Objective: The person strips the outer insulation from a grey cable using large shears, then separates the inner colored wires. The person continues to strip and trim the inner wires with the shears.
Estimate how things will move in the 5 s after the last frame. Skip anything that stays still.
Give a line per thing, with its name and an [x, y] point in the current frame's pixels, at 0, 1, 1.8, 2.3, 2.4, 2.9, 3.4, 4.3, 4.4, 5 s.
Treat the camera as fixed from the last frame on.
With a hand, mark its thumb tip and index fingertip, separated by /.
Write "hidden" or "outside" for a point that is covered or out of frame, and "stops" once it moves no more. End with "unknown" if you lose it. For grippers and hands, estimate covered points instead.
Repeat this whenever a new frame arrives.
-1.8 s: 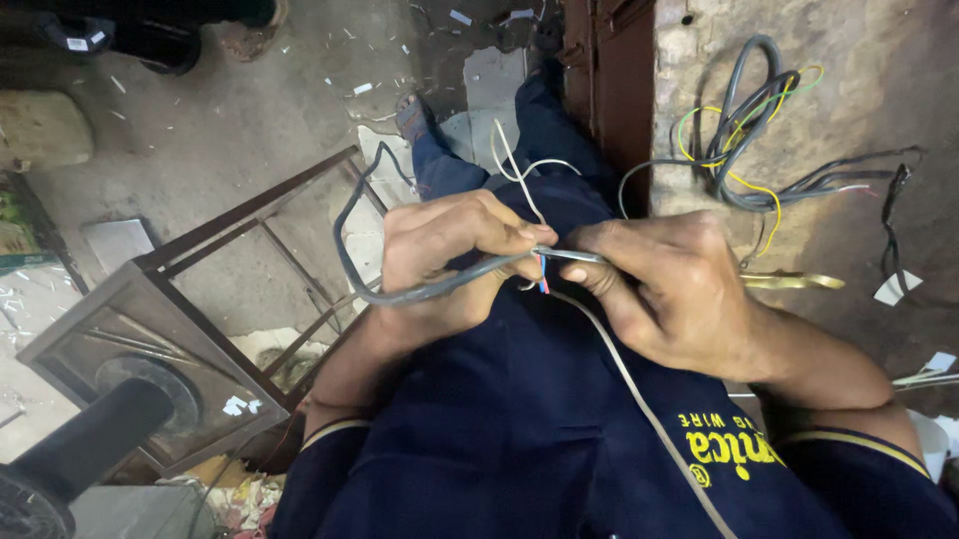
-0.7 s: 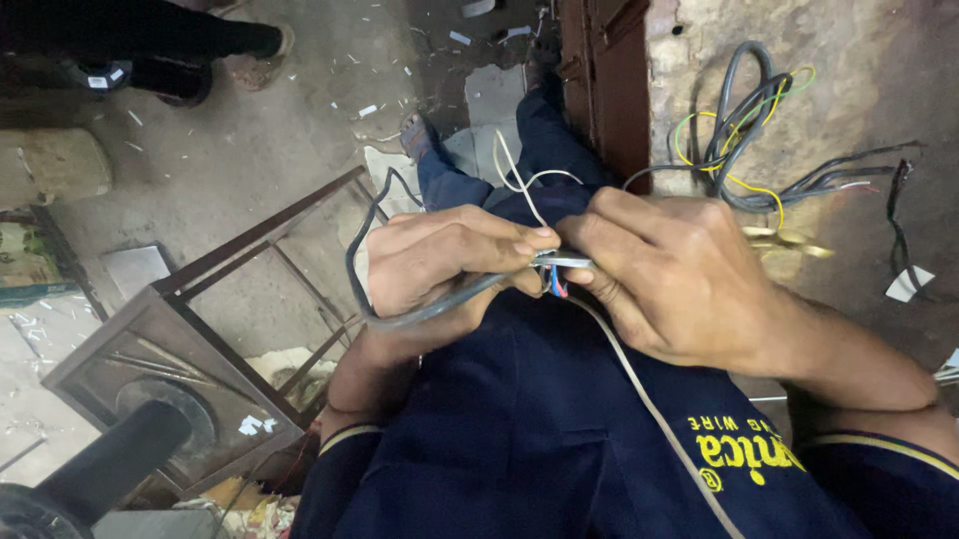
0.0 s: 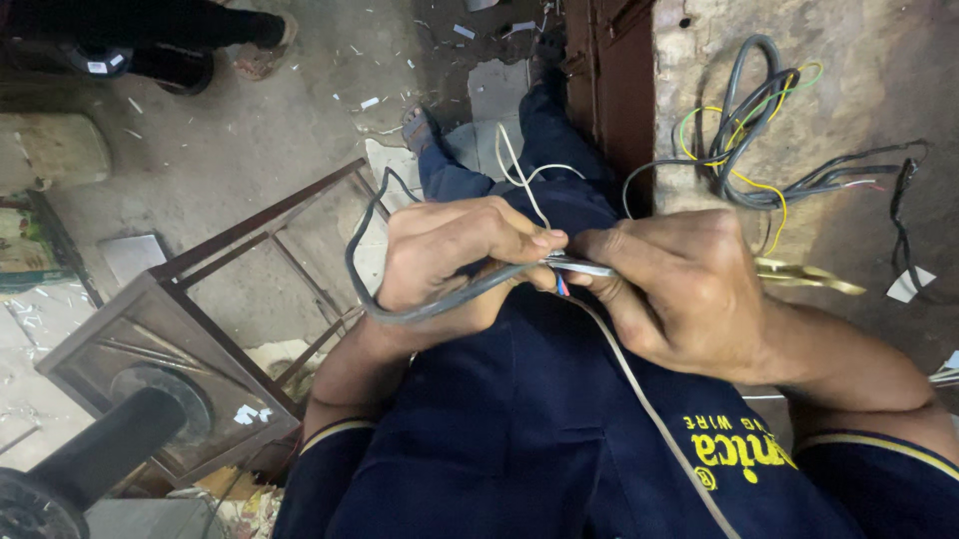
grey multi-core cable: [405, 316] [411, 288] [412, 192] [370, 255] [371, 262] [389, 263] [411, 283] [396, 253] [396, 265] [418, 264]
large brass-handled shears: [674, 269] [641, 239] [607, 213] [650, 248] [650, 248] [659, 255] [674, 258] [677, 225] [676, 228] [682, 235]
left hand: [551, 253]/[532, 250] [544, 253]/[519, 237] [465, 212]/[493, 196] [501, 226]/[499, 209] [512, 226]/[505, 204] [533, 211]/[524, 196] [549, 203]/[532, 194] [537, 185]/[528, 170] [544, 191]/[531, 171] [559, 179]/[544, 173]
right hand: [583, 272]/[582, 248] [582, 274]/[584, 224] [550, 239]/[555, 223] [577, 251]/[578, 235] [573, 246]/[584, 234] [573, 233]/[575, 213] [598, 237]/[592, 209] [572, 205]/[587, 197] [579, 207]/[588, 200] [584, 210]/[603, 207]

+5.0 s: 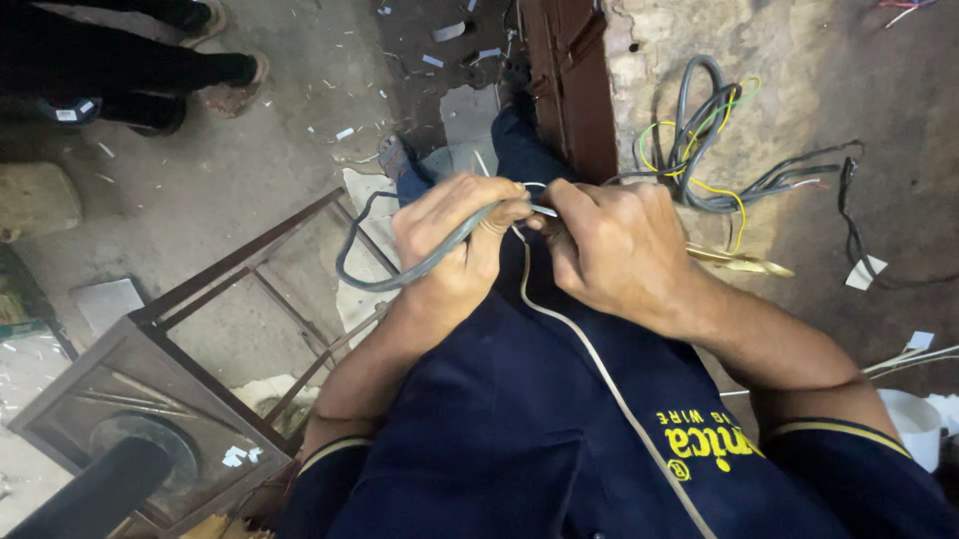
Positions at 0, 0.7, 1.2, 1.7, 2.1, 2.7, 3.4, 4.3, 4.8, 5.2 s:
grey multi-core cable: [402, 280] [391, 267] [404, 273] [416, 263] [401, 229] [410, 260] [404, 283] [421, 300] [408, 249] [407, 238]
large brass-handled shears: [644, 243] [647, 239] [647, 244] [640, 221] [636, 231] [636, 187] [638, 249] [658, 254] [605, 208] [583, 209]
left hand: [528, 195]/[514, 191] [525, 208]/[512, 193] [537, 200]/[524, 190] [533, 193]/[517, 176] [488, 193]/[492, 194] [495, 200]/[506, 198] [500, 211]/[489, 205] [512, 210]/[510, 212] [482, 186]/[477, 190] [496, 199]/[452, 190]
right hand: [554, 224]/[572, 220] [544, 228]/[563, 221] [548, 222]/[569, 220] [544, 209]/[568, 203] [545, 227]/[555, 218] [593, 192]/[594, 200] [549, 239]/[575, 239] [565, 240]/[576, 228] [549, 215]/[565, 203] [522, 229]/[526, 205]

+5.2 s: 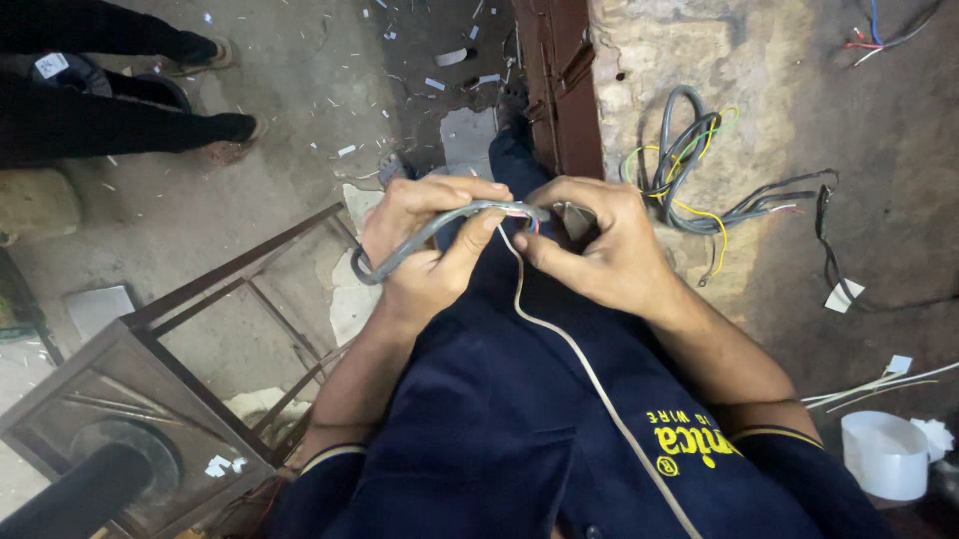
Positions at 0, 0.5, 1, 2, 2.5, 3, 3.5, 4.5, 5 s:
grey multi-core cable: [412, 244] [432, 305] [427, 254] [430, 205] [454, 196] [383, 151] [411, 149] [400, 173] [472, 221]
large brass-handled shears: [581, 222] [567, 214] [586, 219] [555, 229] [574, 215] [586, 188] [515, 196] [580, 221] [520, 227]
left hand: [499, 209]/[458, 199] [491, 187]/[473, 206] [497, 212]/[496, 201] [486, 186]/[471, 140] [478, 208]/[463, 175] [373, 172]/[421, 164] [404, 158]/[446, 165] [400, 202]/[435, 178] [453, 221]/[463, 203]
right hand: [523, 239]/[527, 217] [530, 209]/[533, 204] [535, 229]/[536, 249] [500, 245]/[509, 252] [509, 238]/[510, 233] [586, 164]/[563, 145] [554, 276]/[536, 207] [648, 293]/[571, 231] [543, 341]/[529, 188]

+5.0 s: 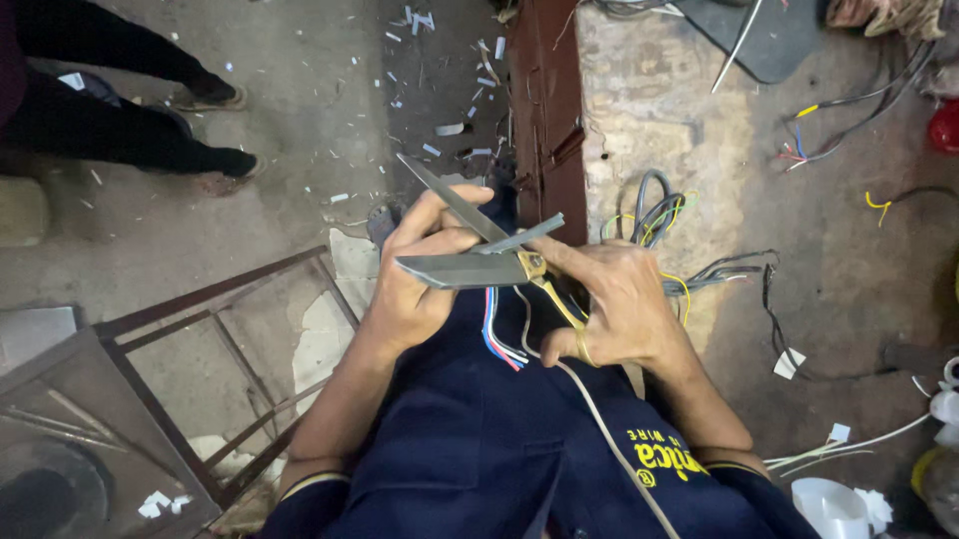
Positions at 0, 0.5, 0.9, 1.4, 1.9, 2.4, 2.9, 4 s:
grey multi-core cable: [489, 252] [499, 243] [495, 243] [460, 251] [490, 245] [497, 245] [474, 216] [461, 185]
large brass-handled shears: [524, 264] [522, 262] [522, 262] [524, 247] [605, 224] [623, 156] [590, 162] [568, 136]
left hand: [471, 250]/[484, 235] [483, 257]/[493, 246] [484, 256]/[482, 238] [469, 255]/[468, 238] [482, 241]/[483, 229] [485, 245]/[490, 241] [463, 210]/[479, 218] [456, 198]/[446, 191]
right hand: [538, 367]/[534, 232] [523, 333]/[528, 247] [522, 337]/[523, 255] [530, 318]/[533, 263] [508, 303]/[550, 209] [525, 217]/[560, 168] [494, 226]/[532, 184] [514, 186]/[530, 151]

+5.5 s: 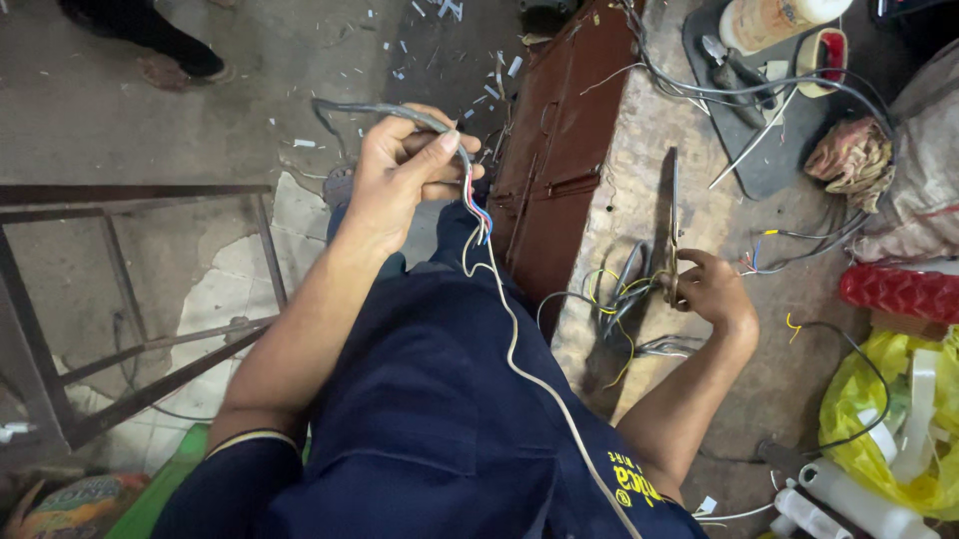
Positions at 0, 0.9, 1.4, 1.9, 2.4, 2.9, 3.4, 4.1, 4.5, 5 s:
grey multi-core cable: [420, 118] [420, 138] [419, 157] [410, 164] [405, 194] [409, 232] [409, 220] [420, 227] [424, 240] [437, 224]
large brass-handled shears: [671, 240] [779, 241] [549, 266] [543, 264] [546, 266] [552, 273] [552, 278] [556, 280] [570, 294] [563, 286]
left hand: [449, 137]/[448, 127] [465, 169]/[465, 156] [492, 198]/[488, 176] [503, 200]/[502, 196] [519, 201]/[510, 198] [528, 215]/[525, 213] [513, 218]/[498, 209] [529, 226]/[523, 223] [532, 228]/[531, 221] [524, 228]/[515, 217]
right hand: [665, 277]/[674, 255] [807, 213]/[779, 231] [530, 272]/[541, 269] [523, 276]/[540, 270] [529, 267]/[545, 270] [531, 265]/[527, 247] [521, 259]/[527, 263] [524, 272]/[528, 293] [535, 267]/[539, 275] [530, 270]/[536, 279]

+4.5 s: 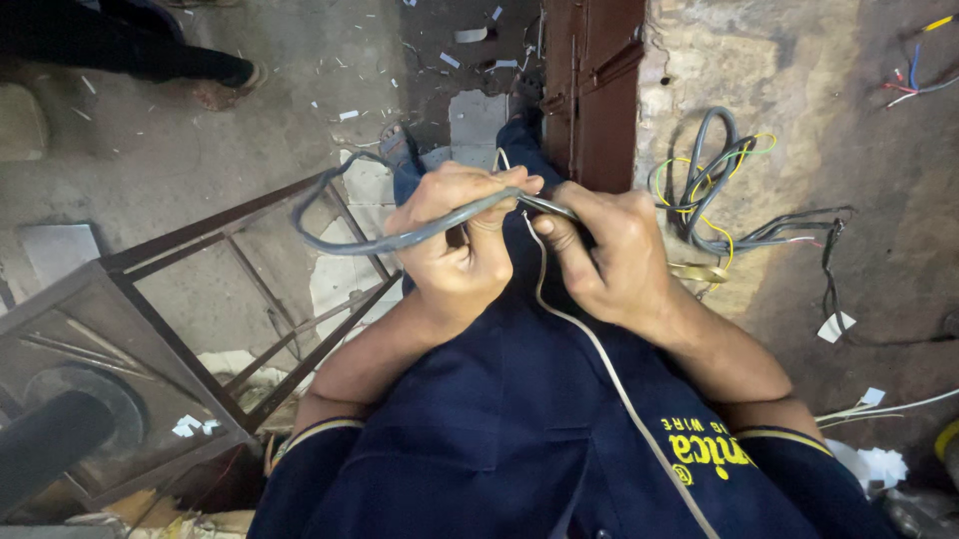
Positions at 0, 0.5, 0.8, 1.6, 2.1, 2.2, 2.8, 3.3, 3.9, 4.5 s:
grey multi-core cable: [382, 244] [393, 219] [391, 215] [402, 257] [410, 248] [410, 239] [402, 236] [406, 258] [419, 249] [416, 229]
large brass-handled shears: [592, 232] [581, 225] [581, 226] [606, 233] [615, 226] [616, 235] [611, 231] [609, 235] [588, 237] [584, 225]
left hand: [506, 181]/[497, 175] [497, 184]/[483, 174] [499, 188]/[491, 178] [532, 191]/[520, 189] [534, 196]/[526, 190] [524, 195]/[512, 186] [514, 195]/[501, 186] [526, 201]/[515, 198] [537, 207]/[519, 202] [511, 200]/[487, 192]
right hand: [539, 214]/[550, 220] [533, 221]/[548, 225] [534, 229]/[544, 248] [548, 222]/[560, 229] [541, 210]/[565, 213] [543, 220]/[562, 222] [557, 231]/[576, 244] [553, 237]/[562, 239] [545, 241]/[554, 260] [540, 226]/[550, 250]

